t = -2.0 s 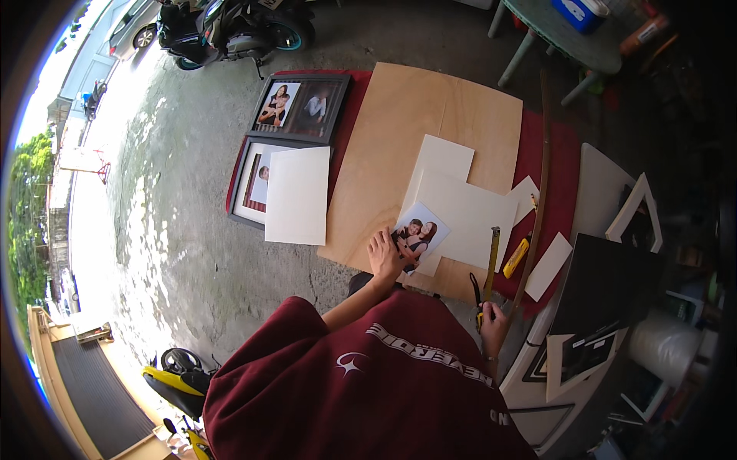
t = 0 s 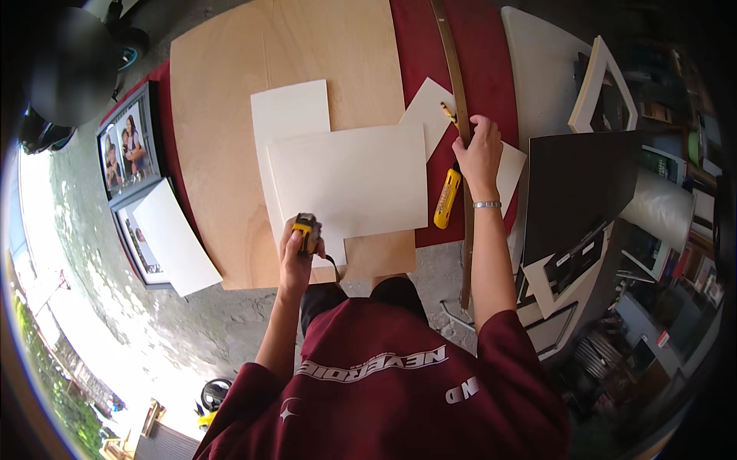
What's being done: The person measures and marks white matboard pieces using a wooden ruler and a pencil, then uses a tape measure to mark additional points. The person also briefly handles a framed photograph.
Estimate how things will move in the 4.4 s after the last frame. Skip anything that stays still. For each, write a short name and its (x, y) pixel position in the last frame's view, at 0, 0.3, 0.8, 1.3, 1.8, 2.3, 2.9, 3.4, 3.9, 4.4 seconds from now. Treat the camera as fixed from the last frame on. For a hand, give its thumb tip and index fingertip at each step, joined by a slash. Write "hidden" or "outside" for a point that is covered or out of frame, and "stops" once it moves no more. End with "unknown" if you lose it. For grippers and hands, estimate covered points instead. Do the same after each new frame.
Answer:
yellow and black tape measure: (305, 233) (361, 205) (370, 220) (314, 174) (294, 162) (296, 163) (296, 172) (296, 185) (302, 180) (296, 177)
yellow patterned pencil: (450, 115) (460, 111) (418, 208) (442, 157) (434, 148) (402, 174) (428, 202) (417, 234) (380, 210) (383, 208)
left hand: (294, 232)/(310, 218) (355, 200)/(361, 193) (380, 233)/(372, 199) (338, 175)/(292, 162) (319, 157)/(269, 158) (321, 157)/(276, 156) (319, 169)/(277, 163) (319, 184)/(277, 174) (325, 180)/(284, 166) (322, 177)/(276, 165)
right hand: (462, 138)/(473, 120) (460, 116)/(466, 107) (391, 205)/(390, 192) (419, 164)/(421, 156) (427, 143)/(431, 135) (393, 161)/(385, 158) (421, 190)/(435, 178) (409, 216)/(412, 206) (375, 196)/(377, 189) (378, 192)/(376, 190)

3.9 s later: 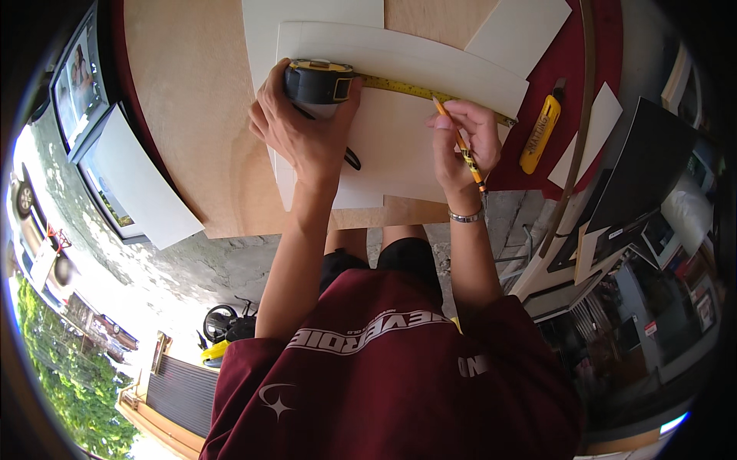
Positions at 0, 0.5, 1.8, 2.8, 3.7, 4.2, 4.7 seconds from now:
left hand: (357, 83)/(287, 60) (352, 79)/(274, 60) stops
right hand: (439, 115)/(444, 106) (444, 111)/(441, 107) (444, 113)/(440, 111) (434, 102)/(427, 107) stops

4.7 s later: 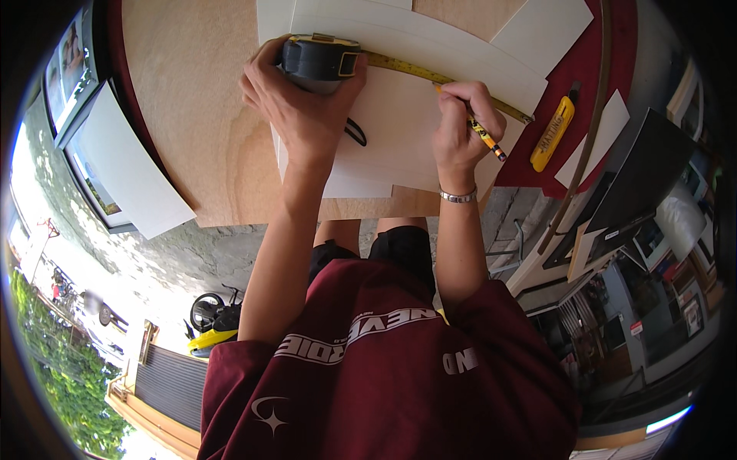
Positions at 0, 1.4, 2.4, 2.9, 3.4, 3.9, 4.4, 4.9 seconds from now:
yellow and black tape measure: (320, 59) (324, 62) (326, 58) (323, 120) (301, 130) (314, 134) (314, 134) (298, 225)
yellow patterned pencil: (471, 122) (454, 119) (454, 114) (462, 205) (431, 192) (439, 193) (444, 210) hidden
left hand: (362, 64)/(284, 37) (365, 68)/(287, 39) (365, 63)/(288, 34) (351, 121)/(294, 96) (334, 128)/(273, 108) (344, 132)/(284, 112) (348, 129)/(279, 117) (334, 229)/(265, 213)
right hand: (454, 94)/(447, 97) (433, 89)/(427, 90) (435, 84)/(428, 87) (447, 178)/(457, 168) (413, 170)/(424, 161) (411, 182)/(424, 165) (420, 206)/(431, 186) (474, 231)/(458, 197)

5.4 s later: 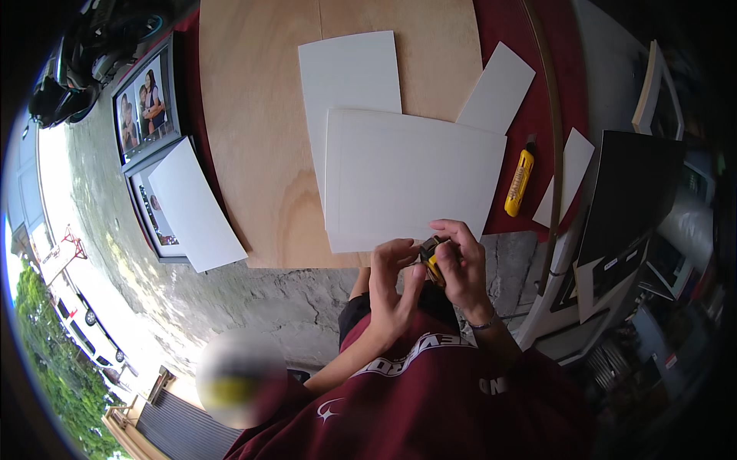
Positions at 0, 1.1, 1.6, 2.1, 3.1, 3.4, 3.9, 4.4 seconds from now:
yellow and black tape measure: (432, 258) (481, 178) (480, 178) (482, 179) (429, 250) (393, 244) (372, 208) (375, 208)
yellow patterned pencil: hidden (479, 181) (478, 181) (480, 181) (442, 234) (449, 214) (468, 191) (431, 171)
left hand: (429, 277)/(416, 254) (336, 156)/(325, 159) (336, 157)/(325, 159) (335, 156)/(323, 158) (437, 278)/(417, 226) (373, 249)/(401, 221) (358, 219)/(376, 185) (379, 220)/(377, 180)
right hand: (439, 244)/(435, 225) (482, 181)/(485, 174) (477, 177)/(484, 172) (479, 180)/(483, 175) (420, 225)/(430, 224) (454, 216)/(449, 202) (441, 180)/(443, 173) (414, 163)/(416, 155)

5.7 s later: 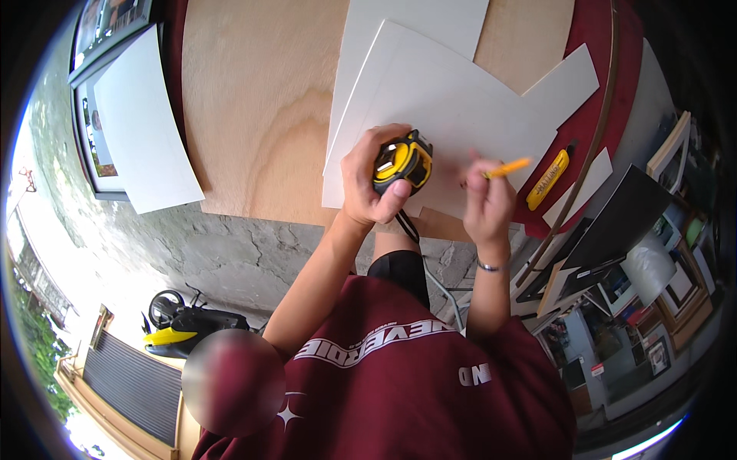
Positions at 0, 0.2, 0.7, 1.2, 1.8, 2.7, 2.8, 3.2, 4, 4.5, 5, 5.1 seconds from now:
yellow and black tape measure: (402, 162) (406, 167) (435, 182) (357, 80) (365, 75) (364, 77) (365, 77) (366, 78) (367, 80) (367, 79) (365, 111) (363, 138)
yellow patterned pencil: (499, 171) (538, 187) (482, 175) (544, 165) (578, 178) (497, 154) (497, 156) (494, 154) (493, 153) (493, 154) (529, 212) (512, 230)
left hand: (413, 182)/(400, 129) (408, 184)/(406, 145) (465, 217)/(436, 152) (390, 81)/(328, 55) (409, 88)/(338, 49) (406, 88)/(339, 51) (406, 88)/(339, 52) (406, 88)/(340, 54) (408, 88)/(341, 53) (408, 88)/(341, 53) (397, 114)/(349, 82) (389, 137)/(344, 108)
right hand: (472, 169)/(470, 170) (508, 187)/(503, 167) (453, 189)/(462, 165) (537, 159)/(541, 162) (556, 182)/(573, 167) (488, 133)/(486, 129) (487, 134)/(480, 131) (485, 133)/(477, 132) (486, 133)/(477, 131) (486, 133)/(477, 132) (525, 195)/(529, 183) (506, 211)/(514, 201)

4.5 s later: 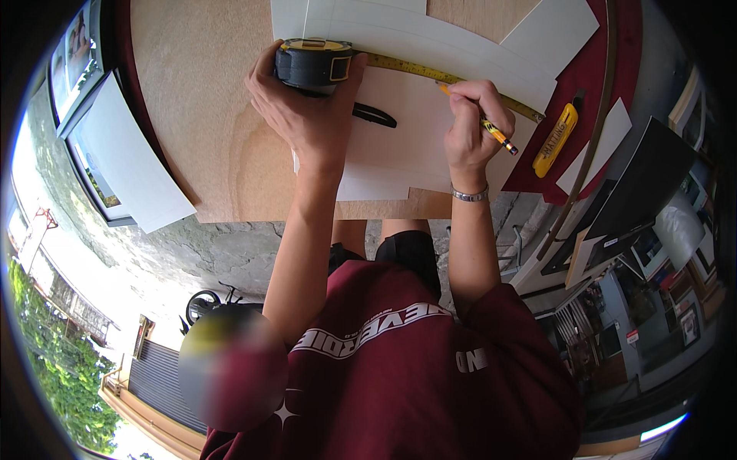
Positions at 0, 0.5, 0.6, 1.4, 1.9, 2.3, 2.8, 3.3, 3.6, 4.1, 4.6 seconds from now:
yellow and black tape measure: (314, 63) (318, 97) (325, 126) (308, 126) stops
yellow patterned pencil: (479, 118) (530, 184) (513, 207) (455, 184) (457, 181) (457, 181) (460, 182) (449, 177) (449, 178) (449, 178) (518, 233)
left hand: (365, 61)/(277, 44) (359, 92)/(290, 72) (358, 118)/(294, 101) (345, 120)/(279, 107) stops
right hand: (466, 95)/(454, 95) (522, 163)/(527, 149) (502, 184)/(512, 171) (441, 160)/(436, 158) (445, 156)/(437, 151) (446, 155)/(436, 150) (445, 158)/(438, 156) (437, 153)/(427, 148) (438, 152)/(428, 148) (439, 151)/(427, 147) (524, 208)/(522, 192)

